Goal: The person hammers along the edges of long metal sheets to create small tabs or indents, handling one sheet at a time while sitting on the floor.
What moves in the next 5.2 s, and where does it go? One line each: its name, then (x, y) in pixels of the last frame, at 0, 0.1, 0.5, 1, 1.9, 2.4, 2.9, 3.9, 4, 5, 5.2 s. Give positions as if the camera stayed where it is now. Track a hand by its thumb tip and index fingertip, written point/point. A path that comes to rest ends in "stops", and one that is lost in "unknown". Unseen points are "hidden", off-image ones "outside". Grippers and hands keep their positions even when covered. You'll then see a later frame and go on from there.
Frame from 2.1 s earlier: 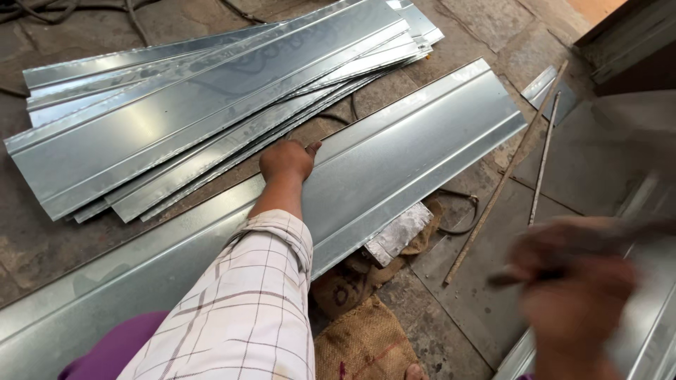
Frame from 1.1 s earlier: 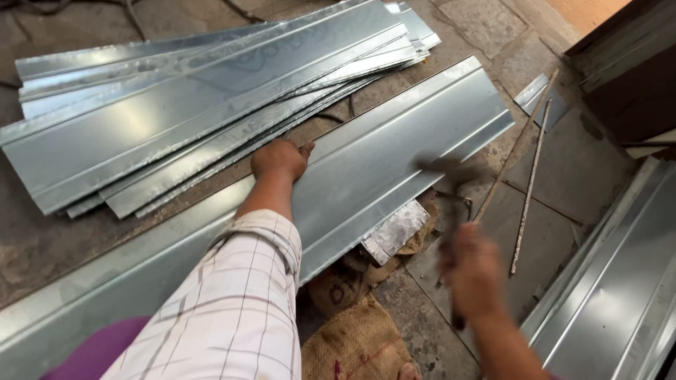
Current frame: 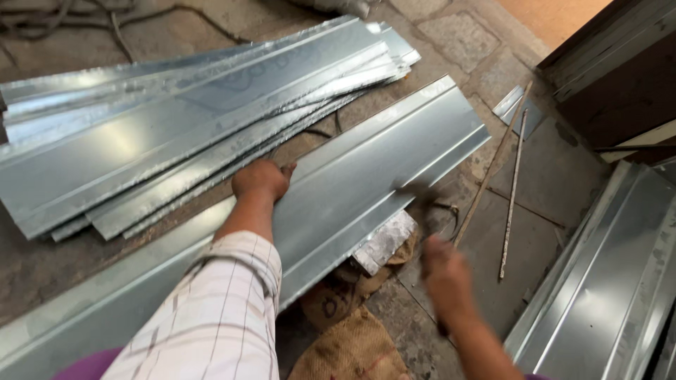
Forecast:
ball-peen hammer: (431, 237) (506, 206) (404, 259) (413, 259) (629, 245) (553, 226) (467, 216) (410, 266) (433, 243) (410, 266) (516, 248)
long ribbed metal sheet: (298, 224) (296, 225) (298, 227) (293, 231) (293, 236) (286, 236) (287, 240) (301, 234) (299, 230) (297, 230) (301, 224)
left hand: (295, 164)/(270, 170) (294, 165)/(270, 176) (294, 164)/(271, 177) (289, 169)/(266, 179) (285, 176)/(259, 190) (281, 175)/(254, 186) (281, 178)/(253, 187) (289, 171)/(261, 185) (289, 170)/(260, 185) (294, 165)/(268, 183) (296, 164)/(269, 185)
right hand: (436, 243)/(428, 257) (503, 235)/(474, 254) (418, 257)/(411, 280) (420, 254)/(415, 265) (573, 258)/(520, 252) (542, 258)/(497, 260) (480, 235)/(452, 259) (406, 263)/(409, 288) (439, 252)/(430, 280) (412, 266)/(409, 289) (510, 273)/(469, 271)

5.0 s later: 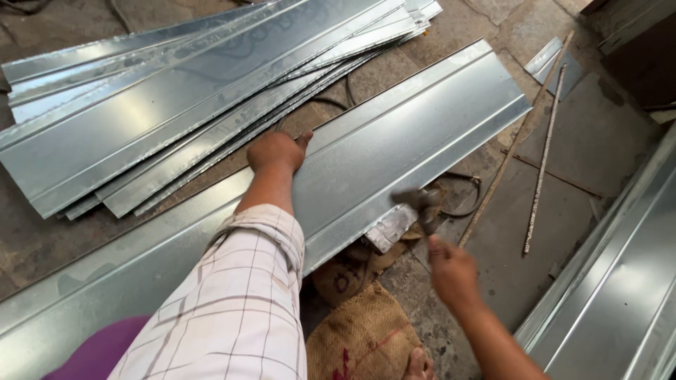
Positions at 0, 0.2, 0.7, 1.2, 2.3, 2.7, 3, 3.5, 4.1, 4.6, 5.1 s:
ball-peen hammer: (431, 234) (553, 221) (488, 219) (446, 228) (408, 240) (424, 227) (421, 229) (410, 231) (412, 251) (577, 191) (407, 246)
long ribbed metal sheet: (315, 195) (319, 189) (318, 190) (316, 194) (304, 201) (305, 203) (305, 203) (301, 209) (318, 207) (310, 197) (308, 198)
left hand: (311, 128)/(284, 146) (314, 126)/(286, 149) (312, 129)/(285, 153) (312, 131)/(285, 146) (306, 133)/(279, 143) (301, 132)/(277, 143) (299, 133)/(275, 144) (299, 150)/(272, 148) (316, 124)/(295, 134) (308, 126)/(287, 134) (309, 131)/(280, 142)
right hand: (433, 234)/(429, 258) (545, 248)/(497, 243) (480, 247)/(455, 259) (446, 246)/(439, 271) (416, 240)/(415, 261) (422, 230)/(420, 254) (419, 230)/(420, 248) (411, 233)/(410, 250) (408, 249)/(405, 263) (544, 230)/(523, 235) (405, 244)/(408, 249)

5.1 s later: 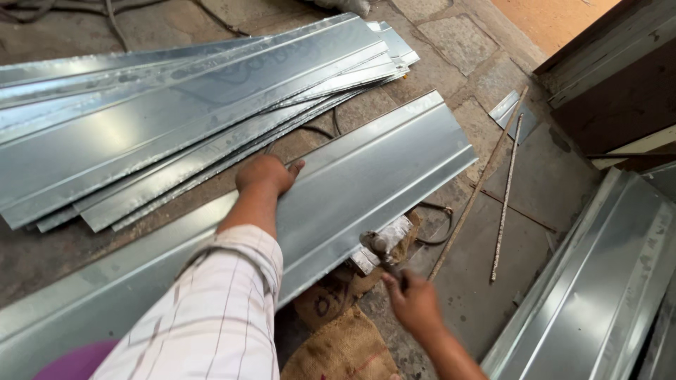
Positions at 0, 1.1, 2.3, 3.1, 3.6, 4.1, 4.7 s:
ball-peen hammer: (393, 272) (406, 261) (422, 240) (603, 282) (579, 243) (488, 215) (551, 220)
long ribbed metal sheet: (298, 224) (292, 230) (288, 228) (282, 237) (274, 243) (268, 241) (243, 260)
left hand: (303, 160)/(273, 169) (298, 166)/(269, 171) (296, 165)/(267, 173) (291, 174)/(262, 179) (283, 179)/(254, 188) (279, 177)/(248, 181) (270, 184)/(234, 184)
right hand: (392, 270)/(394, 275) (403, 258)/(404, 263) (429, 249)/(424, 262) (562, 276)/(518, 271) (571, 263)/(530, 260) (492, 233)/(467, 249) (537, 246)/(506, 260)

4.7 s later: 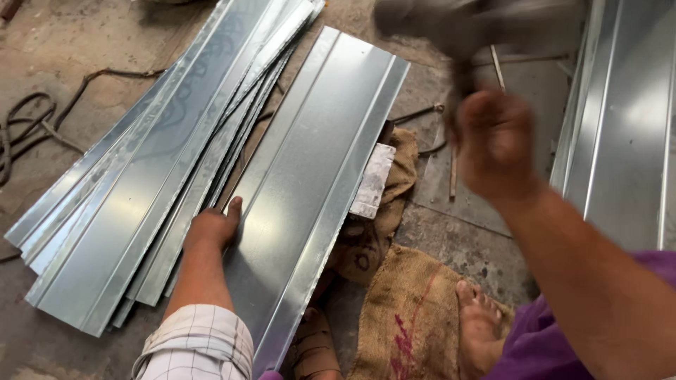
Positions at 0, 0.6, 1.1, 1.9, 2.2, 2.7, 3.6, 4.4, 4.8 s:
ball-peen hammer: (465, 79) (409, 75) (374, 124) (457, 174) (386, 150) (387, 166) (467, 141) (392, 179) (423, 170)
long ribbed metal sheet: (264, 269) (255, 285) (250, 299) (244, 304) (239, 322) (233, 324) (228, 339) (228, 339) (223, 347)
left hand: (237, 199)/(215, 217) (230, 212)/(207, 235) (227, 223)/(201, 244) (226, 238)/(196, 248) (220, 250)/(194, 255) (213, 259)/(186, 266) (207, 276)/(182, 281) (203, 293)/(174, 300) (200, 300)/(169, 310)
right hand: (461, 118)/(451, 143) (423, 125)/(415, 129) (388, 149)/(397, 170) (444, 171)/(418, 170) (392, 161)/(402, 183) (386, 174)/(391, 182) (433, 164)/(421, 155) (384, 173)/(395, 181) (402, 161)/(396, 158)

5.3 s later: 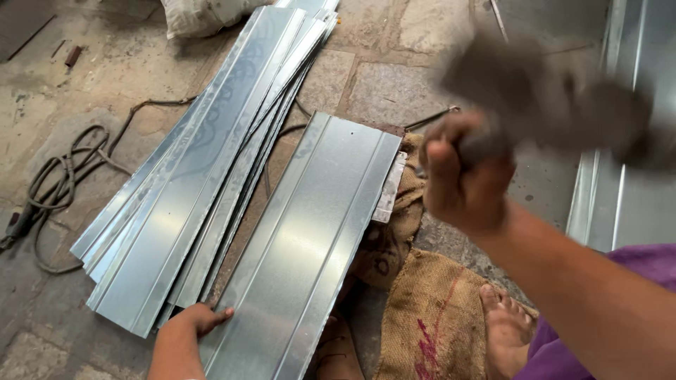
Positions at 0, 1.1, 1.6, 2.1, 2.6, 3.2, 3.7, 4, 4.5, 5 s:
ball-peen hammer: (496, 132) (575, 132) (451, 100) (393, 184) (403, 184) (399, 181) (409, 196) (455, 152) (436, 119) (430, 131)
long ribbed metal sheet: (256, 357) (297, 318) (287, 329) (282, 334) (283, 326) (286, 324) (287, 323) (287, 326) (284, 318) (283, 309)
left hand: (234, 312)/(208, 319) (291, 225)/(255, 208) (286, 239)/(254, 223) (283, 246)/(253, 231) (279, 247)/(249, 232) (278, 244)/(251, 228) (276, 250)/(249, 233) (276, 252)/(249, 235) (274, 251)/(247, 237) (271, 247)/(247, 233)
right hand: (416, 156)/(424, 162) (549, 131)/(551, 124) (437, 144)/(442, 141) (410, 205)/(410, 195) (414, 202)/(410, 191) (410, 201)/(408, 194) (420, 213)/(418, 196) (422, 168)/(415, 157) (423, 146)/(425, 146) (432, 157)/(430, 151)

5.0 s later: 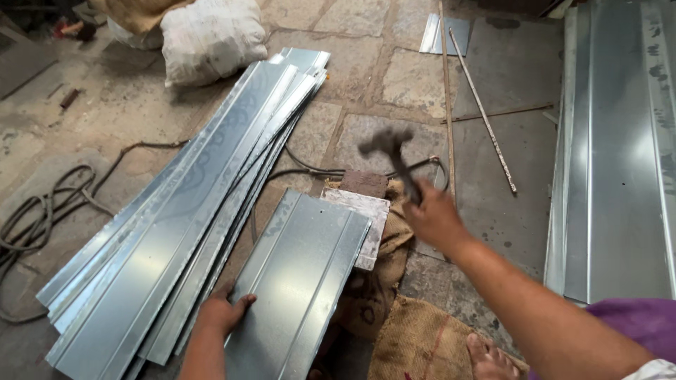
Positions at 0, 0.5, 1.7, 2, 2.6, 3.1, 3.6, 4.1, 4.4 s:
ball-peen hammer: (408, 182) (401, 221) (474, 222) (470, 222) (448, 235) (427, 214) (385, 232) (374, 238) (415, 217)
long ribbed metal sheet: (264, 363) (263, 361) (240, 334) (241, 343) (257, 335) (277, 310) (269, 320) (271, 338) (272, 340)
left hand: (254, 295)/(230, 281) (250, 302)/(223, 290) (241, 283)/(214, 296) (240, 279)/(209, 300) (226, 266)/(213, 286) (242, 247)/(233, 268) (236, 259)/(226, 284) (233, 266)/(221, 287) (233, 267)/(220, 290)
right hand: (410, 206)/(409, 200) (406, 243)/(411, 226) (468, 236)/(466, 235) (465, 236)/(462, 233) (446, 252)/(441, 249) (420, 250)/(423, 236) (399, 259)/(398, 251) (389, 255)/(389, 247) (389, 227)/(395, 227)

